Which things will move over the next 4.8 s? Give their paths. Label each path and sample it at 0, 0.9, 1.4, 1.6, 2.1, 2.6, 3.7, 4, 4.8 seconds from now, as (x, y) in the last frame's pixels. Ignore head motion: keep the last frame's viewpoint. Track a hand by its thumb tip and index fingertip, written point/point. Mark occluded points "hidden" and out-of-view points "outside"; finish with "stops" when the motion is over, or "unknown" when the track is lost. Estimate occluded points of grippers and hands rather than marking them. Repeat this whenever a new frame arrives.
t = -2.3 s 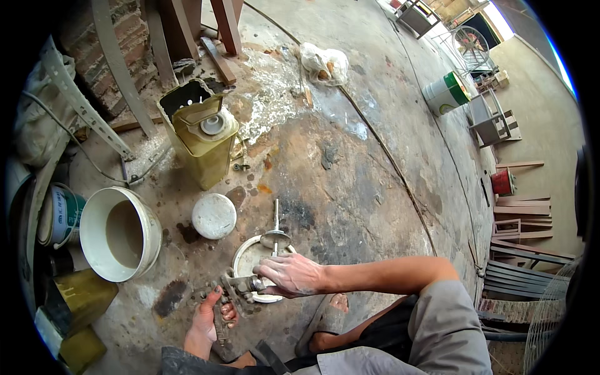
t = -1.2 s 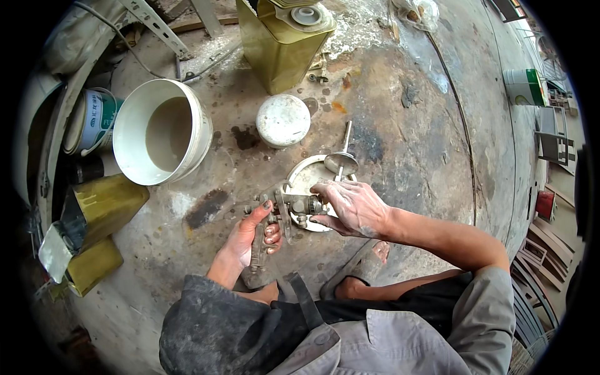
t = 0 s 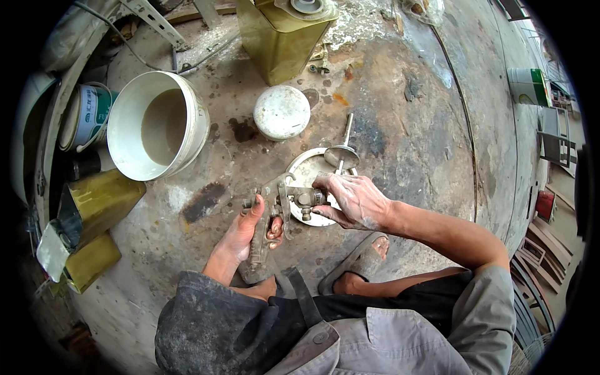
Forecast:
small yellow tool: hidden (332, 219) hidden hidden hidden hidden hidden hidden (314, 208)
left hand: (256, 196)/(283, 205) (264, 201)/(270, 207) (262, 202)/(273, 205) (262, 204)/(279, 209) (265, 204)/(272, 212) (261, 195)/(280, 211) (265, 199)/(288, 212) (261, 199)/(274, 220) (259, 218)/(259, 214)
right hand: (318, 212)/(320, 185) (321, 186)/(326, 216) (321, 215)/(323, 189) (320, 214)/(323, 190) (311, 203)/(314, 194) (323, 191)/(328, 198) (313, 221)/(328, 200) (307, 212)/(324, 201) (318, 199)/(318, 206)

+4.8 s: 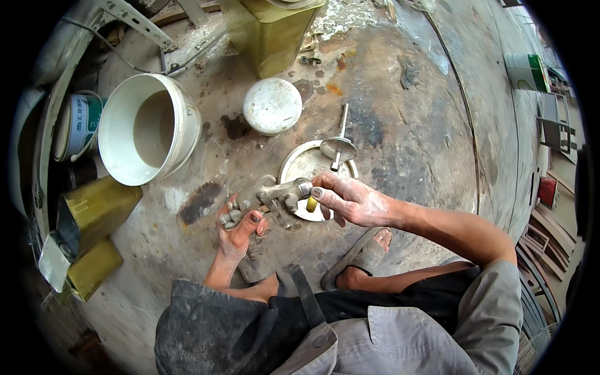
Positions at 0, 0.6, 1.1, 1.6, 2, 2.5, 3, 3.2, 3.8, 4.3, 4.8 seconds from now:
metal spray gun: (266, 199) (275, 201) (225, 188) (244, 190) stops
metal cup lid with siphon tube: (338, 147) (338, 147) (334, 148) (338, 147) (338, 165) (350, 154) (365, 135) (365, 137) (389, 121) (379, 141) (334, 179)
white metal paint cup: (272, 107) (272, 107) (272, 107) (272, 107) (272, 107) (272, 107) (267, 151) (254, 156) (323, 123) (327, 104) (327, 104)
small yellow tool: (311, 203) (328, 162) (339, 134) hidden hidden hidden hidden hidden hidden hidden hidden
left hand: (255, 216)/(256, 212) (254, 203)/(266, 215) (228, 191)/(226, 192) (224, 200)/(193, 185) (245, 201)/(212, 174) (289, 120)/(254, 71) (213, 139)/(246, 129) (207, 150)/(249, 133) (316, 139)/(283, 89) (322, 151)/(321, 98) (332, 219)/(319, 144)
right hand: (315, 195)/(315, 201) (310, 213)/(316, 193) (351, 162)/(332, 143) (347, 158)/(346, 146) (350, 174)/(349, 166) (356, 164)/(361, 155) (368, 146)/(372, 138) (369, 150)/(373, 141) (392, 142)/(394, 133) (385, 160)/(386, 154) (360, 196)/(352, 194)

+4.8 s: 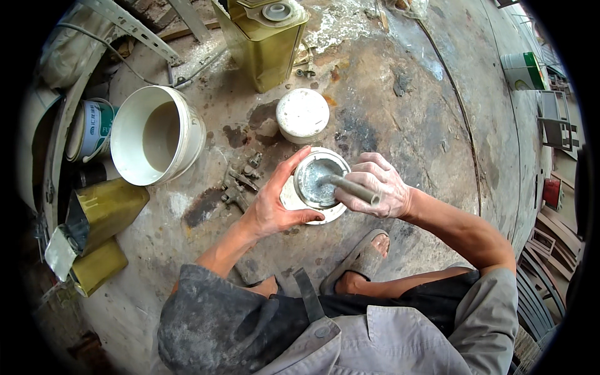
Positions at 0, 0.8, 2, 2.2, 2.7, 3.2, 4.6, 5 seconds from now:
metal cup lid with siphon tube: (322, 179) (293, 160) (290, 160) (294, 144) (307, 163) (297, 160) (280, 164) (284, 163)
left hand: (322, 219)/(308, 149) (303, 199)/(269, 133) (301, 201)/(248, 128) (297, 202)/(242, 129) (291, 185)/(297, 172) (280, 182)/(288, 173) (266, 184)/(279, 180) (270, 184)/(278, 178)
right hand: (349, 197)/(339, 194) (329, 178)/(319, 154) (318, 190)/(312, 168) (325, 161)/(324, 138) (329, 140)/(319, 141) (335, 146)/(313, 145) (342, 179)/(359, 175) (351, 170)/(355, 164)

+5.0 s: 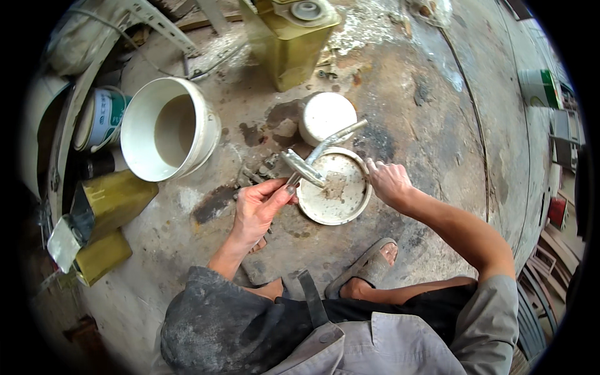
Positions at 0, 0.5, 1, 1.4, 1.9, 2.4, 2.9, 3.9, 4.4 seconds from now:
metal spray gun: (253, 178) (253, 178) (253, 178) (253, 178) (264, 184) (259, 207) (272, 208) (277, 216) (280, 222)
metal cup lid with siphon tube: (305, 168) (316, 206) (324, 214) (316, 221) (321, 226) (326, 220) (320, 214) (322, 224) (321, 224)
small yellow tool: hidden hidden (320, 207) (307, 208) hidden hidden hidden hidden hidden
left hand: (289, 188)/(297, 182) (319, 212)/(323, 210) (199, 172)/(205, 146) (261, 198)/(241, 173) (266, 189)/(245, 172) (258, 202)/(260, 188) (267, 216)/(272, 193) (282, 225)/(285, 206) (284, 224)/(289, 209)
right hand: (368, 178)/(372, 171) (319, 215)/(314, 202) (332, 219)/(324, 206) (327, 225)/(318, 213) (322, 223)/(321, 214) (323, 217)/(324, 206) (317, 208)/(318, 198) (315, 221)/(309, 208) (314, 229)/(314, 210)

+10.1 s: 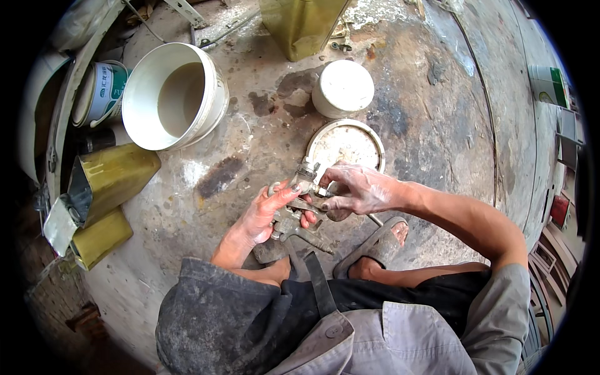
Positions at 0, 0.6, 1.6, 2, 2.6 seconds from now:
metal spray gun: (293, 204) (294, 206) (294, 205) (292, 203) (279, 198)
metal cup lid with siphon tube: (339, 206) (340, 211) (337, 207) (337, 205) (328, 186)
left hand: (294, 187)/(312, 180) (295, 189)/(311, 188) (298, 186)/(310, 193) (296, 183)/(308, 195) (275, 173)/(293, 167)
right hand: (328, 204)/(328, 189) (328, 202)/(329, 197) (324, 200)/(324, 184) (322, 201)/(324, 191) (333, 169)/(326, 156)

